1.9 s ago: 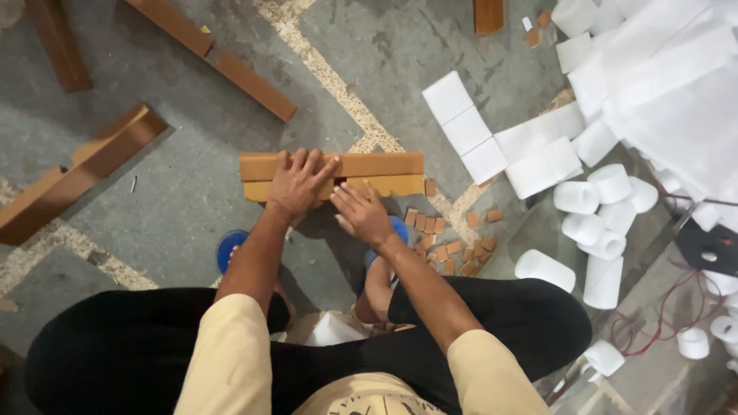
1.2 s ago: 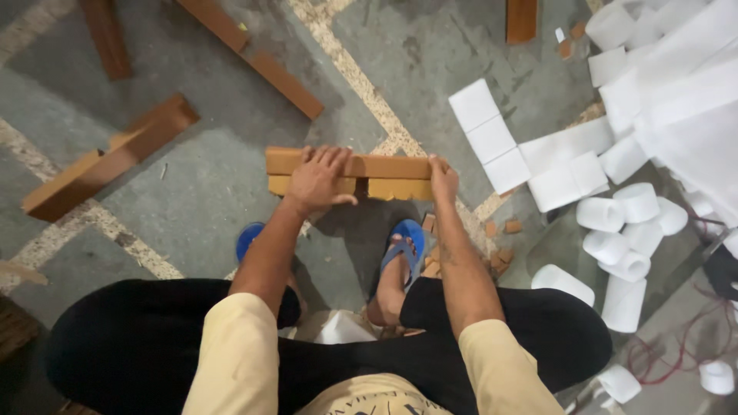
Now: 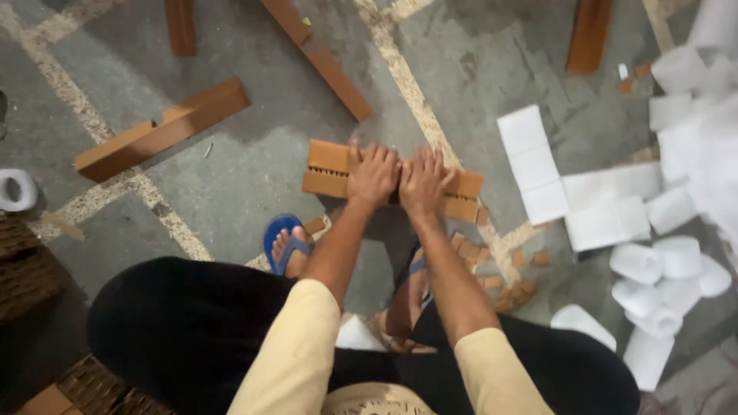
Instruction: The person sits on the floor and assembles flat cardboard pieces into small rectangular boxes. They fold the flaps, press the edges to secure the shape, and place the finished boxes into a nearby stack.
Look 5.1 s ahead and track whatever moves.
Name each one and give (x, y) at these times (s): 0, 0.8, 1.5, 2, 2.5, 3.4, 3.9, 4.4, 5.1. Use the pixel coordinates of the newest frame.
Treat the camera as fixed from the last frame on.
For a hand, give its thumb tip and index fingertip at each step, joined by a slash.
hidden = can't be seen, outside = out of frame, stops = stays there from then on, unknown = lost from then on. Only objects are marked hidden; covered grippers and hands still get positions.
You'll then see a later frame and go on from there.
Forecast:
bundle of nested brown cardboard pieces: (393, 182) (398, 179) (412, 174) (409, 175) (402, 180) (409, 317) (409, 317) (409, 317) (398, 184)
left hand: (396, 163)/(390, 148) (347, 142)/(338, 137) (380, 149)/(365, 140) (340, 116)/(344, 128) (297, 151)/(316, 163) (379, 189)/(413, 157) (386, 208)/(432, 163) (356, 212)/(408, 143) (411, 185)/(396, 162)
right hand: (409, 160)/(420, 145) (465, 168)/(477, 159) (416, 158)/(434, 142) (442, 155)/(446, 145) (497, 176)/(490, 184) (395, 252)/(393, 186) (413, 308)/(413, 217) (379, 371)/(383, 263) (425, 197)/(440, 163)

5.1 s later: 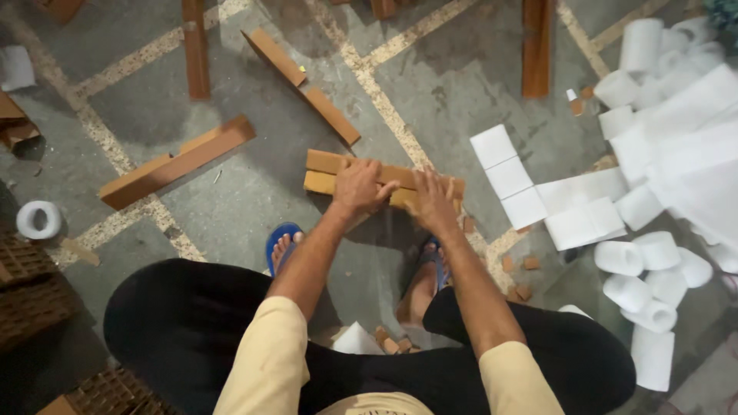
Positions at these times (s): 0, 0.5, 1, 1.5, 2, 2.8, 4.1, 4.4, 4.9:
bundle of nested brown cardboard pieces: (384, 184) (386, 175) (385, 182) (386, 186) (384, 188) (383, 185) (389, 170) (393, 163) (393, 164)
left hand: (395, 181)/(380, 164) (365, 190)/(378, 151) (364, 192)/(377, 155) (366, 203)/(375, 165) (402, 170)/(385, 166) (307, 147)/(306, 160) (391, 192)/(403, 159) stops
right hand: (411, 202)/(421, 168) (404, 207)/(412, 157) (398, 212)/(408, 164) (394, 205)/(401, 167) (398, 213)/(402, 175) (392, 205)/(399, 164) (449, 151)/(456, 124) (551, 124)/(584, 100) (559, 131)/(590, 106)

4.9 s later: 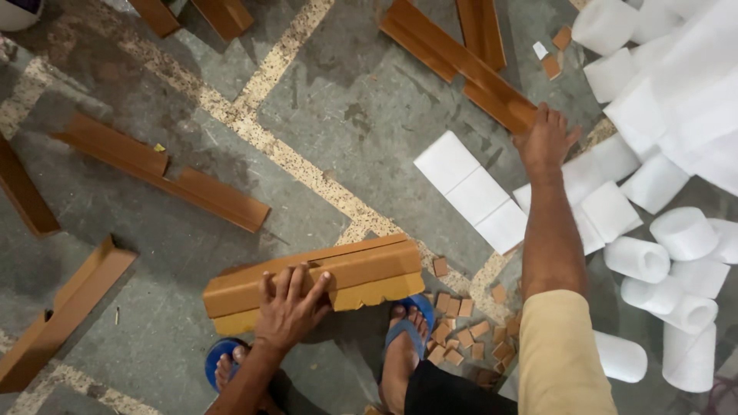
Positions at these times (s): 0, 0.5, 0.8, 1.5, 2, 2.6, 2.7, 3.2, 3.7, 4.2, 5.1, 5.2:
bundle of nested brown cardboard pieces: (314, 284) (316, 297) (316, 316) stops
notched brown cardboard angle strip: (464, 69) (468, 99) (426, 151) (256, 231) (263, 230) (419, 269) (432, 279) (413, 304) (373, 325) (361, 303) (359, 370) (359, 366)
left hand: (327, 305)/(326, 270) (339, 319)/(319, 269) (362, 298)/(334, 258) outside/(322, 391) outside/(326, 399) (415, 386)/(415, 345) (414, 389)/(416, 348) outside/(404, 358) outside (359, 405)/(336, 400) outside outside
right hand: (514, 140)/(543, 103) (525, 173)/(545, 156) (512, 274)/(531, 245) outside (362, 412)/(362, 400) outside outside outside outside (363, 395)/(367, 387) outside/(340, 401) outside/(344, 400)

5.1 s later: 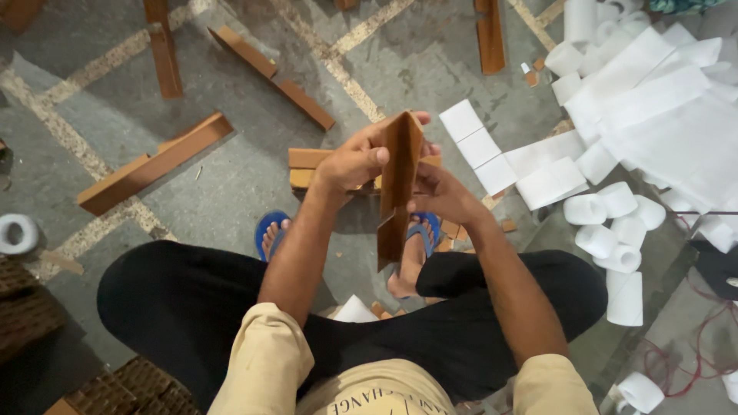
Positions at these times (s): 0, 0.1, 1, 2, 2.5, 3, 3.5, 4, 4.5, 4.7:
bundle of nested brown cardboard pieces: (362, 171) (362, 171) (362, 171) (354, 143) (361, 144) (357, 148) (363, 166) (359, 169) (353, 150) (354, 151)
notched brown cardboard angle strip: (398, 194) (397, 192) (379, 190) (358, 171) (362, 176) (354, 177) (364, 186) (359, 189) (353, 179) (353, 183)
left hand: (387, 158)/(425, 119) (394, 153)/(430, 115) (381, 192)/(376, 150) (358, 169)/(357, 143) (351, 181)/(359, 147) (362, 182)/(356, 146) (302, 181)/(287, 175) (297, 184)/(272, 177) (354, 195)/(346, 146) (350, 193)/(348, 148)
right hand: (407, 206)/(396, 170) (406, 209)/(397, 175) (412, 180)/(413, 188) (379, 189)/(391, 145) (385, 193)/(385, 145) (372, 196)/(382, 149) (416, 184)/(429, 179) (411, 188)/(445, 178) (373, 200)/(377, 148) (375, 201)/(376, 151)

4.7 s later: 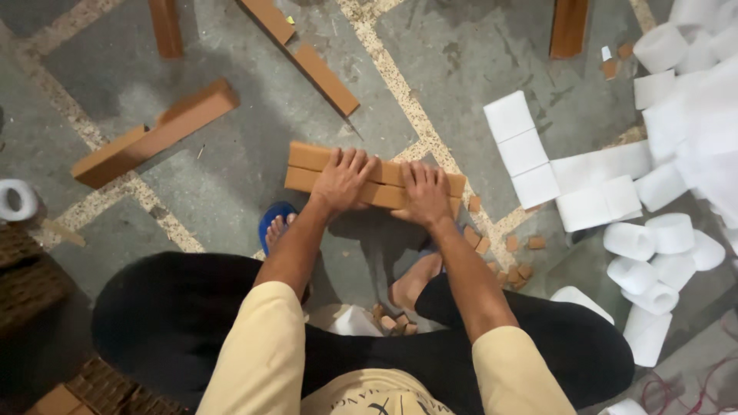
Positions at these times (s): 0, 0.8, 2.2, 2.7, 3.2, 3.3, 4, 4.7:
bundle of nested brown cardboard pieces: (376, 180) (370, 183) (365, 187) (371, 182) (375, 178) (374, 183) (362, 187) (367, 197)
left hand: (366, 206)/(373, 154) (363, 211)/(369, 159) (312, 201)/(319, 152) (326, 202)/(326, 146) (376, 215)/(377, 159) (374, 215)/(375, 160) (368, 218)/(365, 163) (372, 224)/(369, 171)
right hand: (393, 214)/(405, 160) (406, 219)/(416, 166) (396, 221)/(407, 170) (397, 216)/(410, 165) (397, 217)/(412, 166) (397, 218)/(411, 166) (406, 224)/(416, 169) (403, 222)/(414, 181)

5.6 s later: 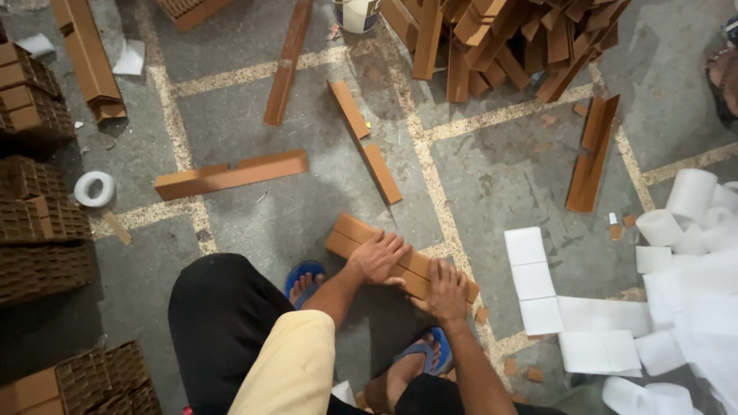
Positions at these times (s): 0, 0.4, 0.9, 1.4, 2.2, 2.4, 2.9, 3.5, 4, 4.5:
notched brown cardboard angle strip: (397, 274) (400, 274) (396, 271) (385, 273) (395, 275) (395, 271) (393, 271) (399, 284) stops
left hand: (403, 286)/(406, 242) (410, 258)/(399, 239) (396, 253)/(389, 237) (369, 229)/(354, 220) (409, 302)/(421, 249) (409, 299)/(421, 247) (407, 296)/(419, 245) (416, 306)/(423, 260) (427, 300)/(426, 256) (383, 260)/(371, 238)
right hand: (409, 299)/(435, 256) (410, 298)/(430, 257) (406, 294)/(426, 254) (404, 302)/(424, 262) (408, 296)/(440, 257) (408, 297)/(439, 258) (427, 300)/(459, 260) (420, 310)/(451, 269) (419, 304)/(445, 268) (421, 314)/(444, 269)

